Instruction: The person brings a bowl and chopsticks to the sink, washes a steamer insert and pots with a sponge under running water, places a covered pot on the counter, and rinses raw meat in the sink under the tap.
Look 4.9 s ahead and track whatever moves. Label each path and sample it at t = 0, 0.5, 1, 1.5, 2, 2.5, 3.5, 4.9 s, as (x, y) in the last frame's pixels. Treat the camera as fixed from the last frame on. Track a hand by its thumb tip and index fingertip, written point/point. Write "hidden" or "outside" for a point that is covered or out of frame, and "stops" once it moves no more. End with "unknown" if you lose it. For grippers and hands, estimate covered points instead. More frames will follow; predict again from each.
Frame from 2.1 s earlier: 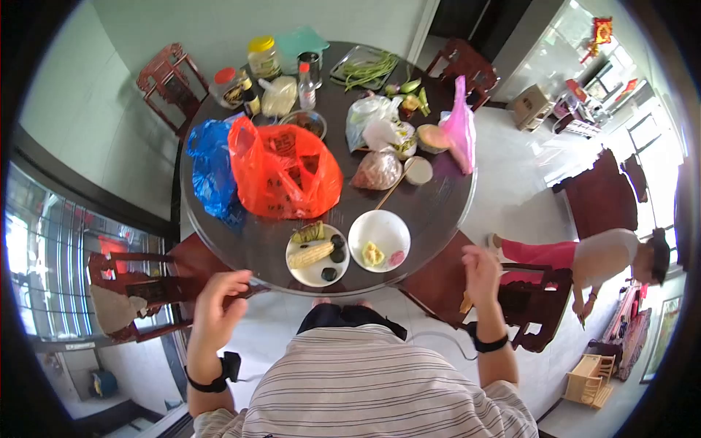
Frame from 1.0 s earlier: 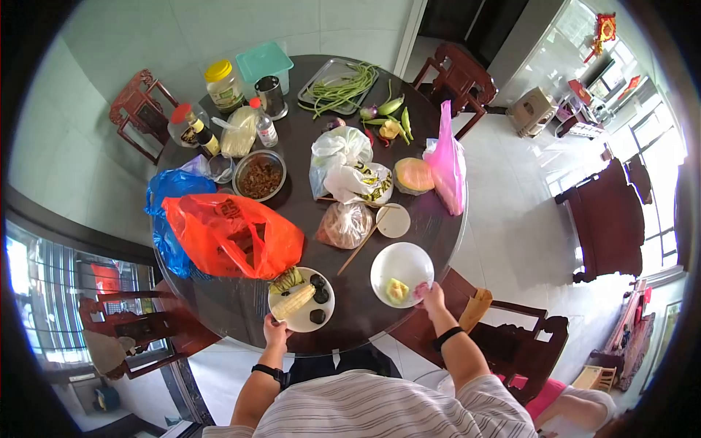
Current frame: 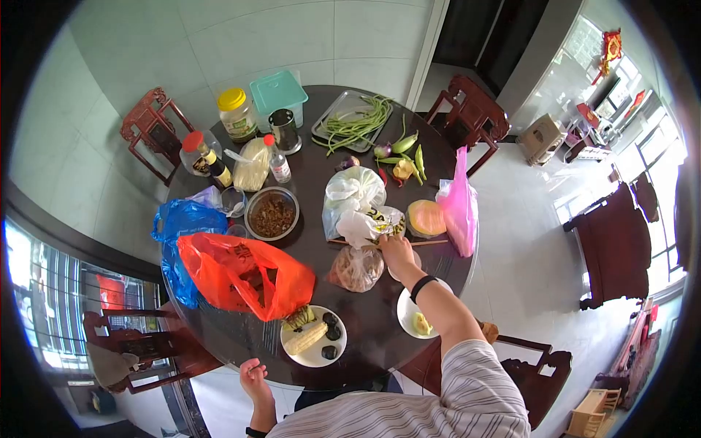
wooden chopsticks: (394, 244) (436, 260) (418, 254) (273, 339) (166, 382) (133, 413) (98, 390) (44, 326)
small white bowl: (414, 261) (405, 265) (417, 267) (293, 362) (182, 416) outside (102, 421) (57, 351)
left hand: (257, 368)/(255, 362) (260, 371)/(260, 367) (252, 385)/(252, 382) (237, 427)/(230, 402) outside outside unknown
right hand: (386, 247)/(386, 244) (424, 259)/(425, 257) (432, 261)/(430, 250) (273, 374)/(265, 367) (159, 412)/(165, 415) (137, 427)/(139, 428) (94, 398)/(94, 396) (41, 332)/(41, 329)

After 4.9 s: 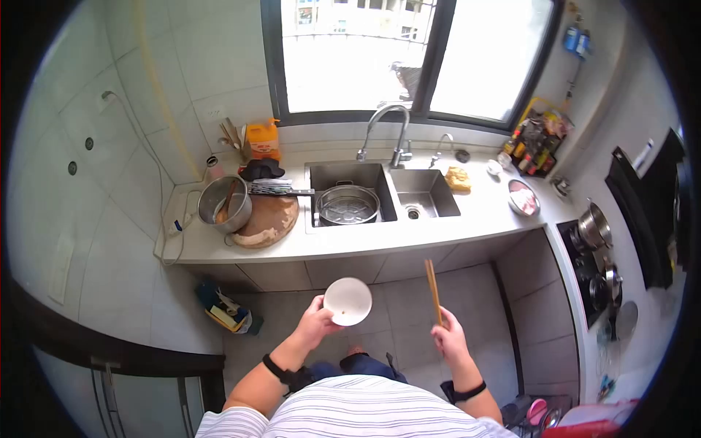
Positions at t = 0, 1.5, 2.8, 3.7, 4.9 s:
small white bowl: (347, 301) (419, 205) stops
brown loofah sponge: (458, 178) (458, 178) (378, 181) (344, 210) (344, 210)
chrome gooseneck faucet: (386, 109) (383, 130) (385, 135) (385, 135) (387, 126)
round wooden chopping board: (264, 220) (264, 220) (262, 214) (239, 208) (246, 195)
left hand: (333, 312)/(333, 298) (345, 168)/(347, 166) (287, 216)/(294, 217) (238, 233)/(246, 240) (352, 173)/(356, 173)
right hand: (436, 329)/(439, 309) (421, 165)/(419, 160) (382, 173)/(376, 164) (358, 172)/(356, 173) (361, 173)/(354, 173)

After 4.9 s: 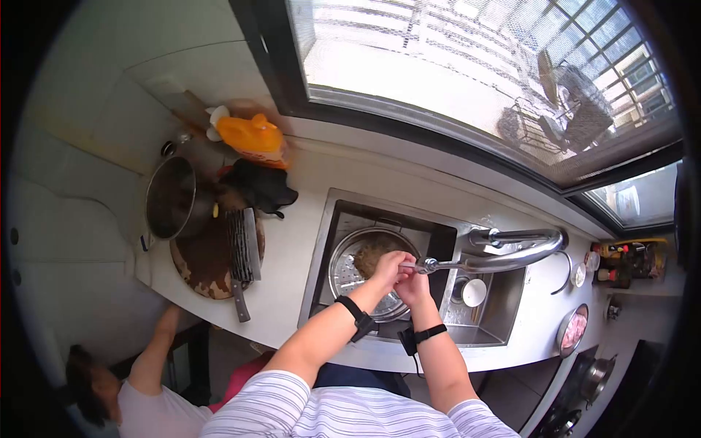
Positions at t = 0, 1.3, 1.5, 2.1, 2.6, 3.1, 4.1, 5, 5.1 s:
steel steamer insert: (370, 272) (375, 275) (382, 282) (380, 281) (377, 284) (378, 291) (365, 277) (366, 285) (366, 286)
brown loofah sponge: (370, 260) (370, 260) (370, 260) (338, 297) (340, 296) (369, 292) (399, 306) stops
chrome gooseneck faucet: (509, 258) (501, 249) (509, 248) (509, 248) (509, 248) (509, 248) (501, 237) stops
left hand: (404, 254)/(411, 256) (343, 296)/(344, 285) (351, 303)/(337, 290) (350, 319)/(323, 290) (351, 321)/(324, 293) (346, 328)/(337, 309) (336, 311)/(314, 282) (339, 317)/(313, 290) (341, 314)/(318, 289)
right hand: (418, 259)/(408, 257) (514, 239)/(518, 236) (446, 277)/(452, 267) (358, 316)/(347, 303) (351, 318)/(344, 303) (372, 302)/(368, 289) (422, 251)/(414, 249) (383, 275)/(378, 270) (394, 268)/(389, 263)

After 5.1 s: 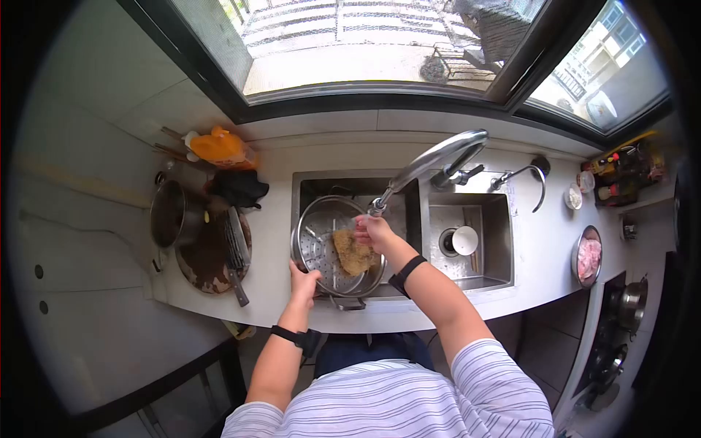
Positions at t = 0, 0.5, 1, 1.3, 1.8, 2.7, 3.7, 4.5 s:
brown loofah sponge: (354, 252) (354, 252) (354, 252) (354, 252) (354, 252) (354, 252) (354, 252) (350, 225)
left hand: (320, 275)/(298, 260) (325, 264)/(310, 258) (328, 268)/(304, 260) (325, 263)/(303, 254) (378, 278)/(393, 279) (268, 203)/(265, 198) (324, 264)/(321, 263) (327, 269)/(303, 249)
right hand: (358, 223)/(354, 220) (370, 224)/(364, 222) (410, 198)/(393, 197) (408, 197)/(395, 195) (398, 198)/(390, 197) (316, 271)/(303, 280) (370, 213)/(366, 214) (348, 247)/(362, 228)

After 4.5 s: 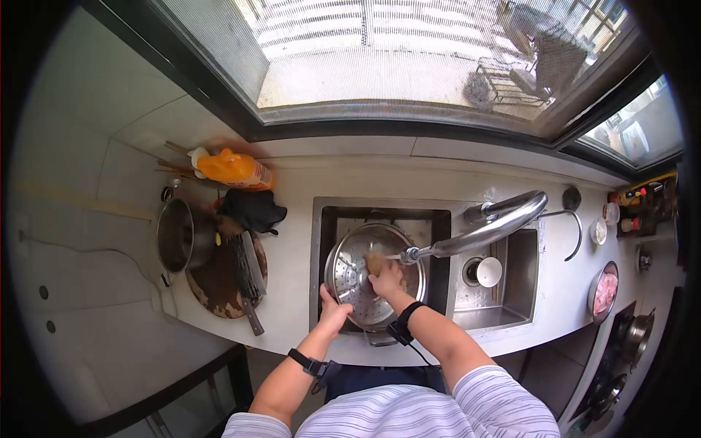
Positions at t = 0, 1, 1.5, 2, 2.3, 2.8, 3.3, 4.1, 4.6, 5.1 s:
steel steamer insert: (375, 276) (373, 277) (363, 274) (353, 268) (365, 270) (384, 270) (399, 268) (378, 275) (394, 292) (394, 294)
brown loofah sponge: (377, 264) (348, 254) (388, 291) (389, 269) (365, 324) (398, 268) (380, 259) (345, 289) (393, 267) (378, 288)
left hand: (349, 307)/(324, 282) (344, 325)/(333, 302) (333, 321)/(306, 286) (317, 293)/(299, 269) (332, 287)/(311, 266) (345, 301)/(326, 275) (364, 311)/(343, 279) (350, 322)/(321, 290) (358, 334)/(336, 299) (361, 338)/(334, 304)
right hand: (370, 280)/(387, 258) (347, 246)/(363, 226) (397, 300)/(387, 297) (400, 284)/(389, 274) (366, 321)/(360, 313) (379, 280)/(377, 254) (372, 247)/(387, 227) (336, 293)/(334, 266) (387, 264)/(389, 247) (377, 288)/(381, 267)

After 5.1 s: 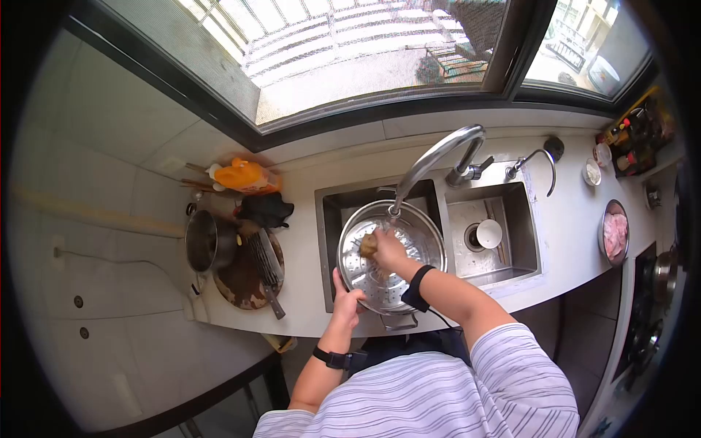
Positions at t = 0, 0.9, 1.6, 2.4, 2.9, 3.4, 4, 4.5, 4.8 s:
steel steamer insert: (391, 257) (396, 258) (389, 254) (370, 244) (386, 247) (377, 242) (369, 245) (335, 225) (328, 222)
brown loofah sponge: (369, 245) (376, 243) (401, 225) (351, 267) (339, 228) (390, 269) (339, 274) (394, 226) (406, 227)
left hand: (362, 294)/(338, 270) (369, 297)/(345, 271) (355, 287)/(336, 263) (343, 261)/(323, 254) (356, 283)/(339, 258) (345, 278)/(327, 250) (339, 274)/(323, 250) (331, 269)/(311, 240) (322, 275)/(301, 254)
right hand: (376, 255)/(376, 235) (382, 253)/(381, 238) (414, 238)/(409, 234) (352, 264)/(346, 254) (345, 234)/(344, 216) (394, 268)/(394, 261) (343, 281)/(332, 269) (398, 228)/(398, 220) (401, 204)/(398, 212)

